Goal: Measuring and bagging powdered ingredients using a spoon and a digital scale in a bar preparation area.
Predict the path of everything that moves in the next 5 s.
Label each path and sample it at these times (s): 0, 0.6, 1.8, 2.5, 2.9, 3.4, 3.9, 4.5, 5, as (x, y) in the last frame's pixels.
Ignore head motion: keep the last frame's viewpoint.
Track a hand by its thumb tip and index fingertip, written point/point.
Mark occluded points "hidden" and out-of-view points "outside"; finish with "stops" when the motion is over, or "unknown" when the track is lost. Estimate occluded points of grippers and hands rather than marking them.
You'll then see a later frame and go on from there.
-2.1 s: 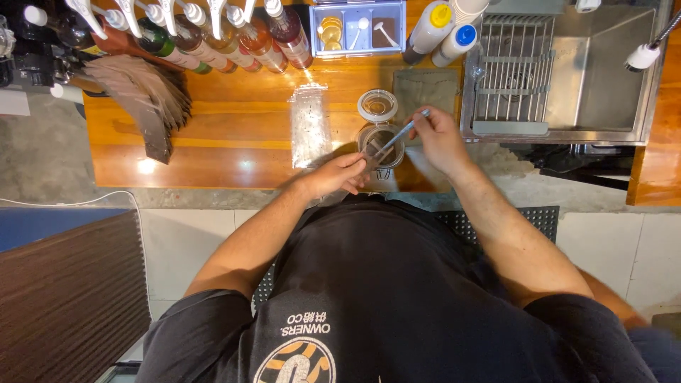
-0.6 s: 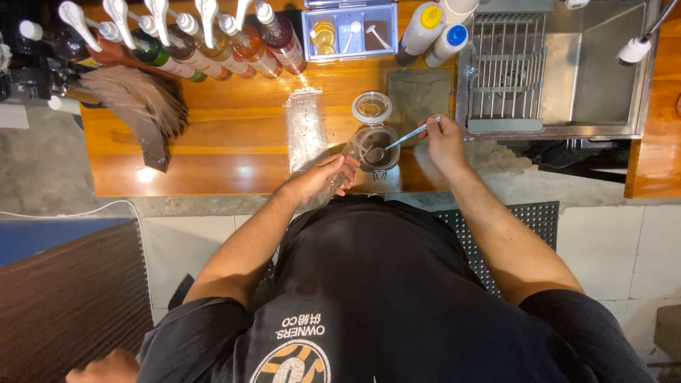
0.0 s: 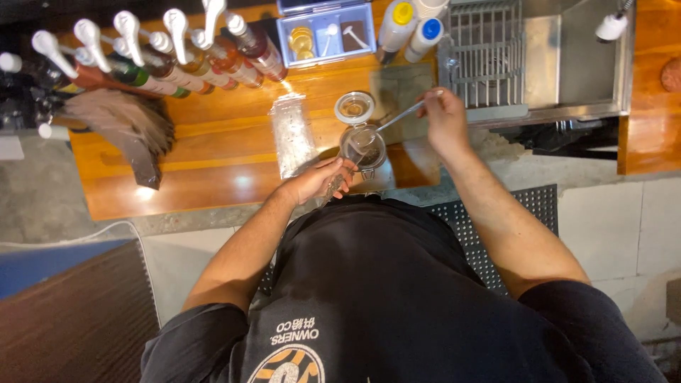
long metal spoon: (396, 118) (389, 142) hidden (379, 138) (399, 130) (404, 128) (408, 116) hidden hidden
small clear plastic bag: (339, 179) (358, 172) (352, 176) (349, 178) (344, 175) (351, 175) (338, 172) (349, 173) (355, 161)
left hand: (342, 158)/(354, 166) (364, 153)/(377, 170) (355, 154)/(373, 170) (352, 155)/(370, 170) (347, 154)/(363, 170) (354, 150)/(372, 168) (339, 149)/(358, 159) (345, 155)/(365, 149) (341, 180)/(372, 161)
right hand: (432, 94)/(417, 101) (410, 126)/(403, 135) (383, 144)/(375, 142) (398, 125)/(393, 133) (435, 120)/(425, 124) (438, 111)/(427, 119) (452, 102)/(438, 106) (353, 138)/(357, 138) (360, 143)/(363, 144)

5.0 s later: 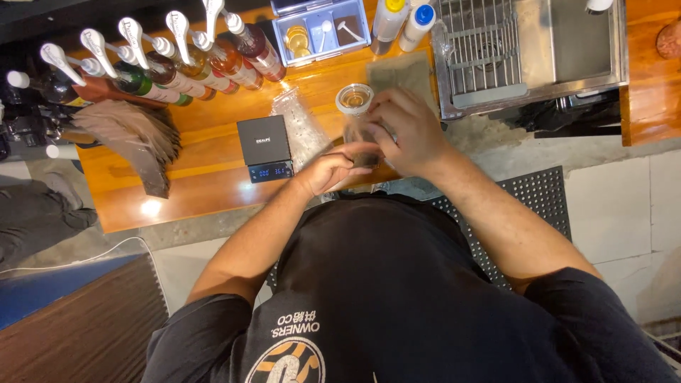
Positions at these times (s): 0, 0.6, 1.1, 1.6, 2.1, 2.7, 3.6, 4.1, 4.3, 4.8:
small clear plastic bag: (363, 147) (360, 141) (270, 162) (147, 181) stops
small clear plastic bag: hidden hidden hidden hidden hidden (298, 122) (301, 125) (295, 135) (316, 151) (332, 152)
left hand: (351, 167)/(379, 146) (357, 167)/(362, 162) (245, 185)/(246, 182) (141, 197)/(121, 194) (288, 171)/(285, 163) (319, 148)/(317, 142) (309, 139)/(309, 145) (292, 139)/(293, 137) (302, 150)/(303, 152) (325, 161)/(325, 145)
right hand: (368, 124)/(371, 125) (377, 113)/(376, 118) (273, 163)/(268, 153) (319, 181)/(318, 180) (361, 198)/(354, 187) (403, 180)/(399, 183) (392, 166)/(393, 176) (355, 153)/(345, 154) (335, 139)/(329, 144) (336, 154)/(334, 152)

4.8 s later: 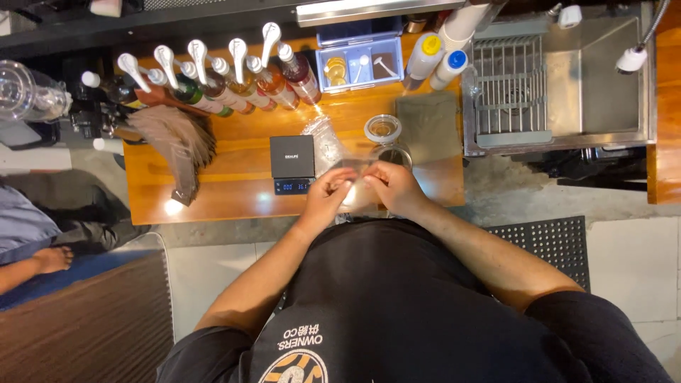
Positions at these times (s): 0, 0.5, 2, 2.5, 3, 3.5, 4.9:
small clear plastic bag: (359, 176) (382, 167) (381, 199) (367, 198) (373, 199) (366, 194) (350, 185)
left hand: (351, 183)/(353, 169) (372, 179)/(371, 177) (386, 212)/(398, 193) (335, 205)/(345, 198) (378, 208)/(382, 195) (370, 208)/(372, 193) (360, 199)/(360, 181)
right hand: (363, 178)/(360, 176) (395, 169)/(403, 153) (397, 191)/(388, 188) (409, 185)/(390, 178) (383, 199)/(373, 206) (394, 155)/(398, 146) (383, 163)/(385, 167)

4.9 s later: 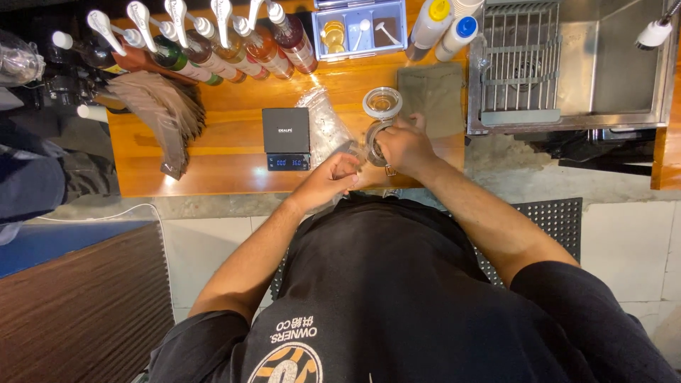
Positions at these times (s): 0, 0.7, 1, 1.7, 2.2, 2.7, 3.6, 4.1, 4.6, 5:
long metal spoon: hidden (406, 134) (420, 131) (435, 113) (405, 129) (437, 102) (401, 139) (431, 127) (429, 112) (406, 118)
small clear plastic bag: (346, 163) (351, 163) (354, 162) (367, 161) (367, 165) (352, 166) (341, 165) (351, 168) (361, 169) (359, 170)
left hand: (356, 178)/(356, 159) (348, 147)/(367, 152) (356, 146)/(370, 151) (373, 158)/(384, 155) (374, 134)/(394, 151) (359, 138)/(376, 148) (339, 134)/(363, 142) (354, 138)/(376, 150) (364, 138)/(387, 158) (365, 135)/(389, 149)
right hand: (382, 140)/(384, 144) (427, 117)/(420, 127) (449, 115)/(437, 119) (469, 91)/(454, 98) (417, 109)/(406, 118) (477, 76)/(466, 83) (419, 119)/(412, 130) (462, 112)/(449, 119) (462, 87)/(448, 95) (424, 96)/(413, 105)

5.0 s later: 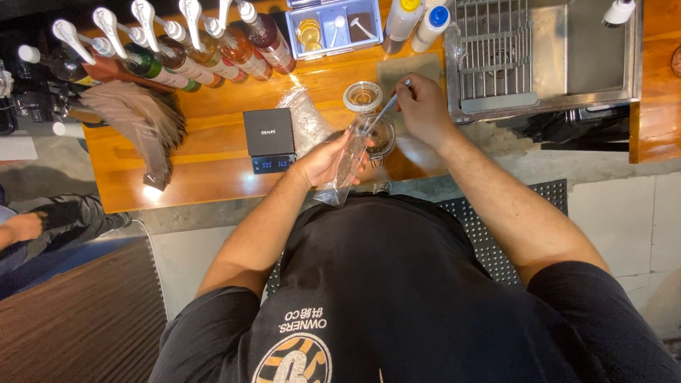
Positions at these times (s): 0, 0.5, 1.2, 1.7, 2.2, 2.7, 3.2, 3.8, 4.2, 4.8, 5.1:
long metal spoon: (385, 109) (363, 127) (381, 111) (381, 124) (373, 138) (397, 126) (409, 113) (418, 98) (402, 107) (393, 109) (396, 106)
small clear plastic bag: (345, 165) (345, 164) (343, 165) (327, 167) (325, 167) (331, 169) (336, 165) (348, 162) stops
left hand: (347, 129)/(372, 142) (352, 128)/(376, 141) (354, 142)/(371, 139) (332, 142)/(348, 140) (328, 143)/(345, 141) (335, 148)/(353, 147) (343, 152)/(355, 152) (357, 162)/(365, 164) (354, 144)/(370, 160) (346, 135)/(370, 151) (346, 137)/(371, 155)
right hand: (402, 86)/(392, 96) (364, 119)/(362, 129) (401, 89)/(389, 97) (395, 112)/(394, 119) (373, 135)/(379, 143) (416, 109)/(416, 116) (439, 95)/(432, 105) (457, 71)/(455, 90) (427, 81)/(426, 99) (419, 84)/(409, 96) (419, 83)/(413, 96)

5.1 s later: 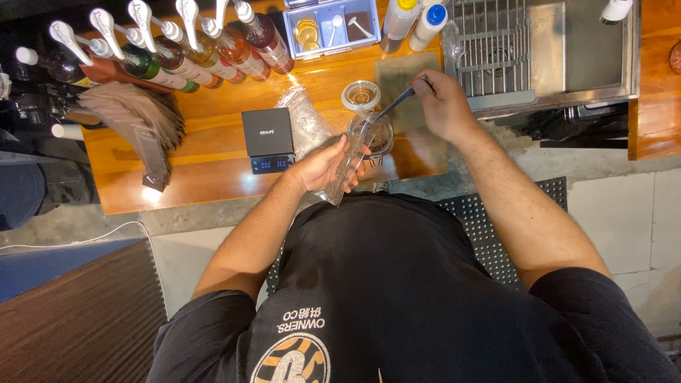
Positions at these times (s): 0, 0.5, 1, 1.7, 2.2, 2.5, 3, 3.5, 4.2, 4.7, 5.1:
long metal spoon: (394, 104) (397, 101) (404, 92) (371, 132) stops
small clear plastic bag: (347, 161) (346, 161) (344, 161) (337, 158) (353, 144) (358, 142) (369, 127) (362, 139) (355, 143) (273, 151) (152, 161)
left hand: (344, 136)/(369, 154) (343, 134)/(368, 154) (341, 136)/(365, 153) (329, 131)/(351, 138) (345, 142)/(371, 142) (340, 129)/(372, 147) (348, 129)/(351, 127) (363, 146)/(356, 119) (349, 154)/(346, 133) (246, 162)/(247, 159) (153, 185)/(153, 186)
right hand: (416, 81)/(411, 94) (421, 78)/(416, 89) (442, 68)/(437, 84) (369, 119)/(374, 106) (372, 113)/(370, 112) (374, 121)/(372, 129) (404, 103)/(381, 81) (382, 116)/(370, 114) (361, 131)/(356, 128) (327, 157)/(323, 151) (325, 179)/(325, 177)

